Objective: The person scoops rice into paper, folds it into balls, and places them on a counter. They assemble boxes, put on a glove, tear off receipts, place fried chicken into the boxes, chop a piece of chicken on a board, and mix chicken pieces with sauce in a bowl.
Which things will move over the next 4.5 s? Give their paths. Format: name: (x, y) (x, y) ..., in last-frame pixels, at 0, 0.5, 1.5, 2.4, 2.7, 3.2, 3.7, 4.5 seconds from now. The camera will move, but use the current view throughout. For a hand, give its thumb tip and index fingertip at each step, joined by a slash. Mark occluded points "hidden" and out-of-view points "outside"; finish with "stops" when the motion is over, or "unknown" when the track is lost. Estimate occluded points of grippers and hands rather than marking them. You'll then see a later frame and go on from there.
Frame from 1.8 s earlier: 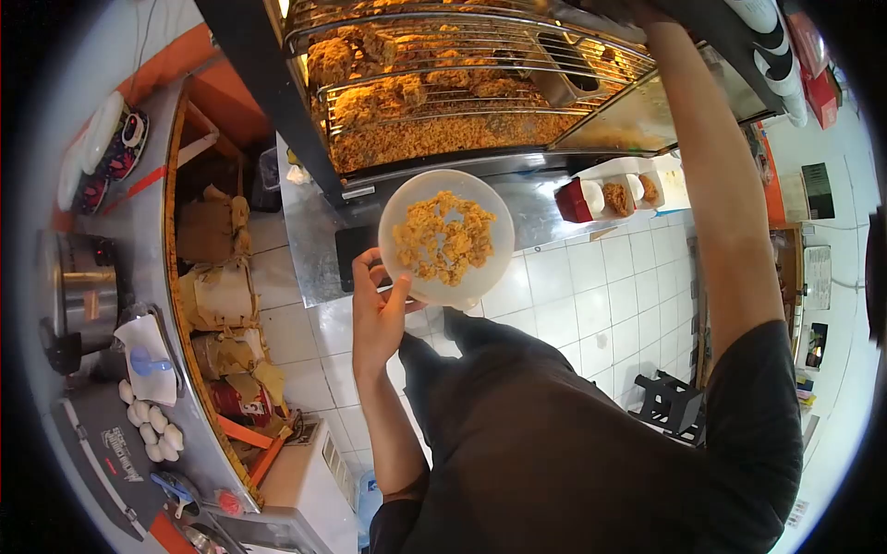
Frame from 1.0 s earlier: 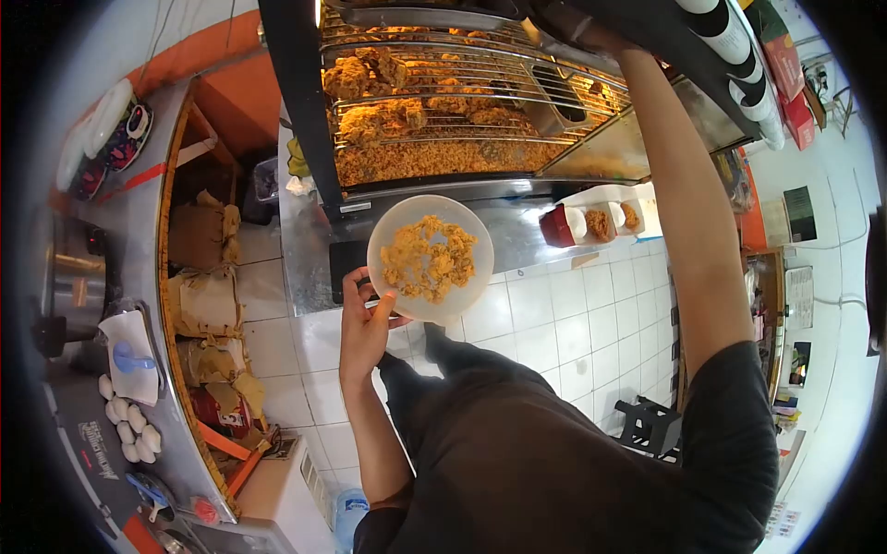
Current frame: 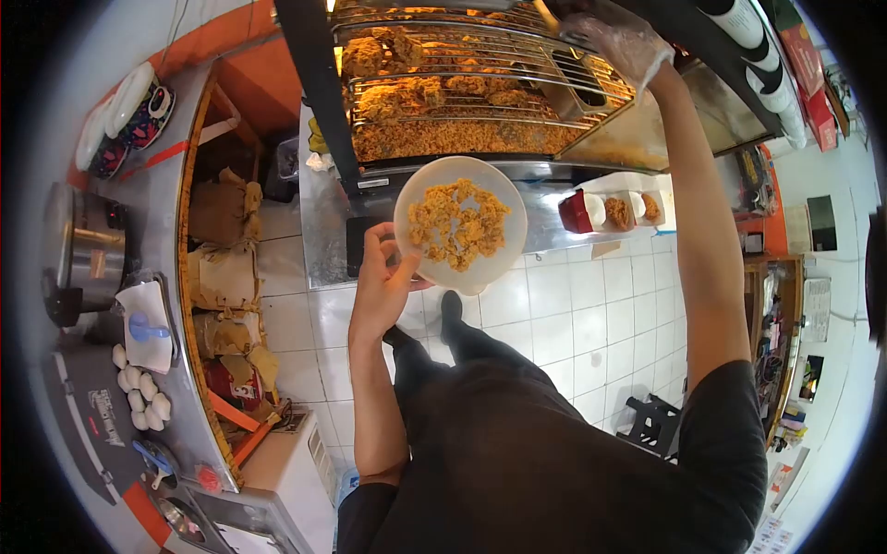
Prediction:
translucent plastic bowl: (460, 223) (458, 222) (505, 171) (366, 229) stops
small fried chicken bites: (456, 223) (455, 222) (501, 172) (364, 231) stops
left hand: (417, 250)/(402, 227) (416, 252)/(401, 229) (460, 192)/(441, 168) (340, 250)/(323, 238) (346, 253)/(334, 238) (327, 317)/(320, 309) (372, 396)/(372, 390) (373, 413)/(368, 408)
right hand: (571, 27)/(565, 2) (571, 24)/(570, 1) (569, 120)/(568, 98) (422, 208)/(428, 184) (413, 253)/(413, 233) (455, 226)/(458, 220) (406, 225)/(416, 207) (377, 227)/(374, 208)

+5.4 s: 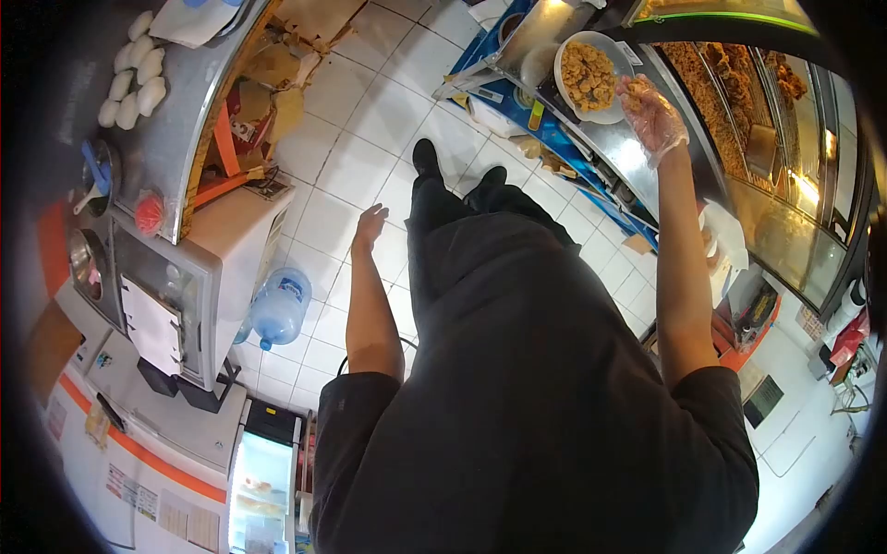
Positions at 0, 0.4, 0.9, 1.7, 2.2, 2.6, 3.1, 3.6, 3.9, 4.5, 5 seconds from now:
left hand: (386, 210)/(381, 205) (376, 214)/(380, 216) (370, 184)/(367, 181) (369, 222)/(365, 217) (382, 199)/(381, 197) (391, 251)/(391, 238) (137, 351)/(137, 341) unknown
right hand: (641, 92)/(637, 79) (639, 89)/(636, 75) (834, 174)/(842, 165) (622, 67)/(620, 59) (826, 182)/(833, 170) (777, 141)/(776, 139) (449, 83)/(435, 62) (168, 142)/(161, 116) (248, 106)/(235, 84) (104, 175)/(97, 160) (458, 98)/(465, 93)

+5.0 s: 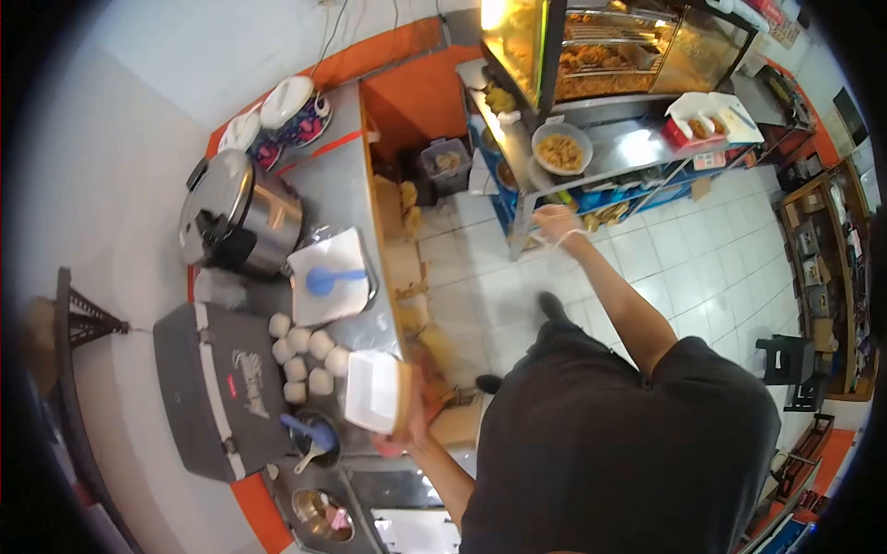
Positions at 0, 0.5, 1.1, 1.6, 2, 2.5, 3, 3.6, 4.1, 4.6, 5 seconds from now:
translucent plastic bowl: (561, 148) (561, 148) (561, 148) (564, 158) (530, 110) (522, 99) (579, 97) (569, 144) stops
small fried chicken bites: (559, 152) (559, 152) (559, 152) (560, 164) (528, 119) (508, 131) (499, 141) (571, 171) (632, 160) (628, 151) (659, 130)
orange, white and green takeaway box: (377, 393) (483, 197) (544, 220) (457, 183) (482, 167) (479, 151) (479, 159) (542, 179) (607, 157) (607, 153) (642, 134)
left hand: (382, 434)/(364, 374) (461, 203)/(449, 196) (541, 213)/(538, 202) (442, 168)/(451, 169) (464, 144)/(484, 141) (466, 126)/(485, 119) (454, 142)/(469, 133) (541, 141)/(549, 140) (647, 153)/(644, 148) (656, 147)/(650, 151) (669, 210)/(669, 216)
right hand: (532, 222)/(531, 218) (554, 154)/(547, 164) (558, 180)/(550, 184) (579, 172)/(583, 174) (558, 129)/(559, 107) (547, 123)/(552, 98) (582, 123)/(588, 122) (625, 145)/(616, 167) (677, 150)/(670, 139) (708, 148)/(699, 146) (697, 119)/(692, 119)

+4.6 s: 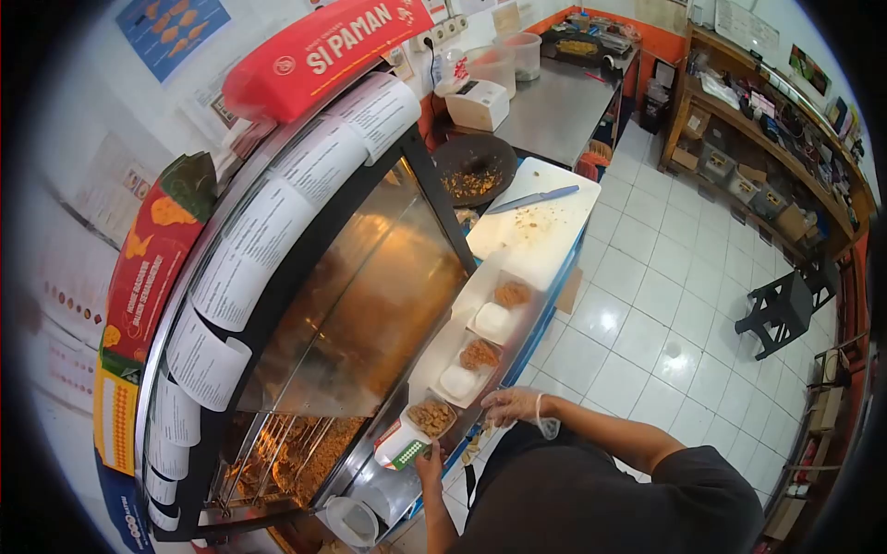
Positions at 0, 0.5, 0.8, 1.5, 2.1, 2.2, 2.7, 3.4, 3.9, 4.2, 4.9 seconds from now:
sliding glass warmer door: (360, 298) (360, 298) (359, 323) (355, 317) (343, 340) (335, 347) (353, 310) (306, 406) (306, 406) (306, 406) hidden
fried chicken fillet: hidden hidden hidden hidden hidden hidden hidden hidden (376, 270) (554, 212) (532, 221)
left hand: (436, 441)/(436, 444) (477, 527)/(483, 525) (452, 529)/(440, 518) outside (441, 405)/(434, 386) (450, 420)/(442, 402) (499, 486)/(485, 475) (429, 490)/(416, 475) (441, 467)/(428, 451) (537, 342)/(526, 322) (527, 228)/(517, 227)
right hand: (491, 415)/(482, 409) (431, 442)/(428, 443) (444, 274)/(445, 265) (396, 266)/(427, 234) (398, 294)/(425, 265) (396, 309)/(416, 279) (418, 252)/(446, 235) (311, 269)/(305, 234) (410, 258)/(404, 248) (559, 196)/(556, 191) (568, 195)/(575, 200)

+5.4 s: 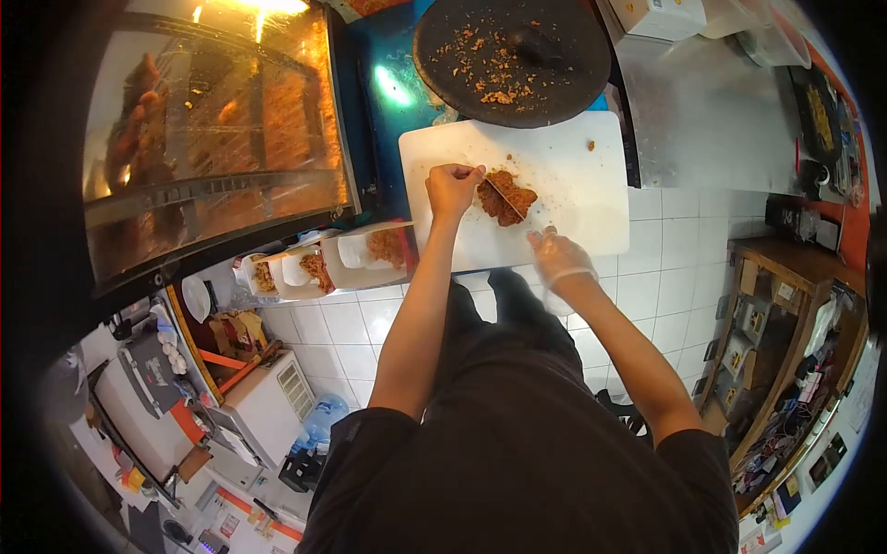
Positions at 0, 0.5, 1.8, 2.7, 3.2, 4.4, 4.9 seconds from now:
blue kitchen knife: (510, 204) (499, 194) (497, 178) (483, 189) (473, 207) (517, 228) (517, 228)
left hand: (479, 165)/(472, 172) (465, 162)/(462, 156) (489, 207)/(481, 191) (471, 161)/(461, 165) (455, 167)/(444, 163) (346, 370)/(350, 362) (264, 403)/(268, 401)
right hand: (531, 232)/(546, 240) (528, 220)/(542, 228) (515, 219)/(531, 229) (495, 230)/(507, 235) (480, 242)/(490, 240) (370, 288)/(372, 265) (254, 360)/(255, 347)

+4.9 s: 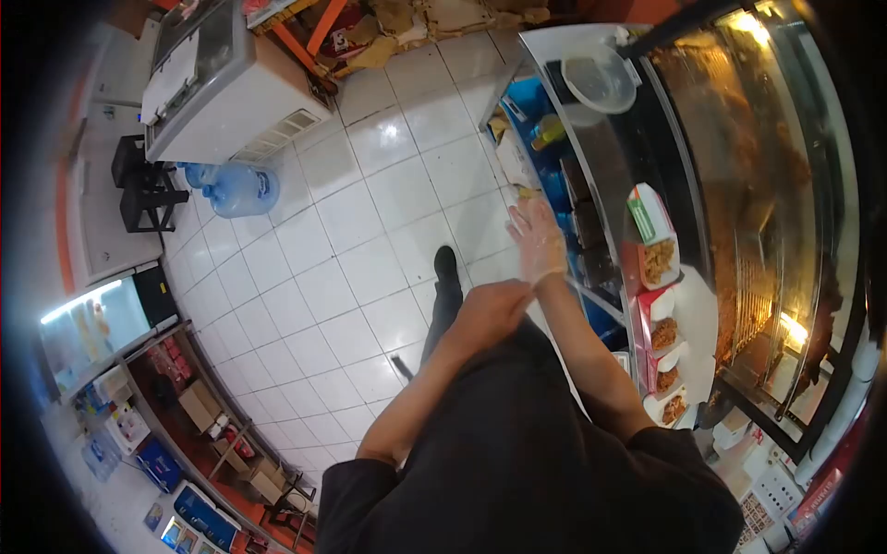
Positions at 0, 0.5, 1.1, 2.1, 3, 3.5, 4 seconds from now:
orange, white and green takeaway box: hidden hidden hidden outside (648, 163) hidden hidden
left hand: (534, 302)/(528, 300) (399, 73)/(404, 74) unknown
right hand: (538, 216)/(536, 198) (548, 8)/(519, 8) outside outside (609, 178)/(603, 183) (486, 266)/(481, 265) (551, 135)/(549, 137)

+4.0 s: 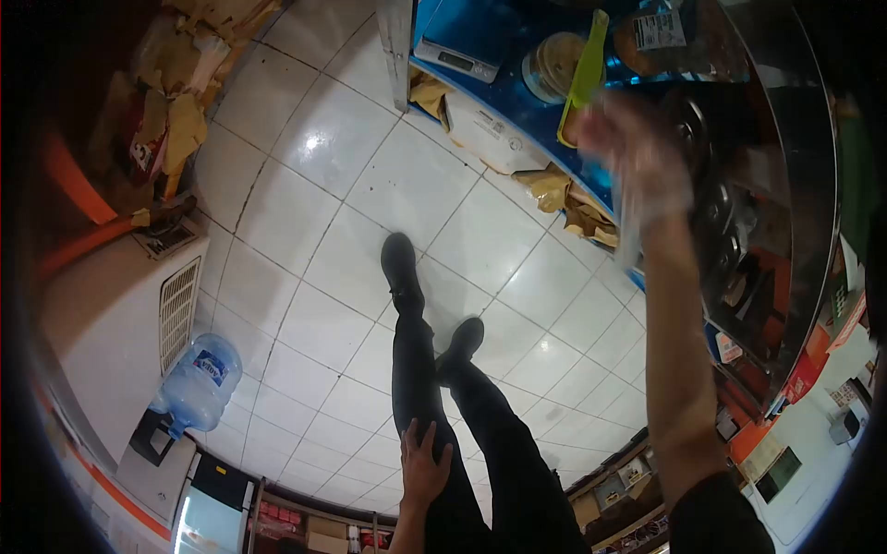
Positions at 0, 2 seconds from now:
left hand: (451, 449)/(432, 423) outside
right hand: (607, 102)/(593, 104) (746, 106)/(727, 86)

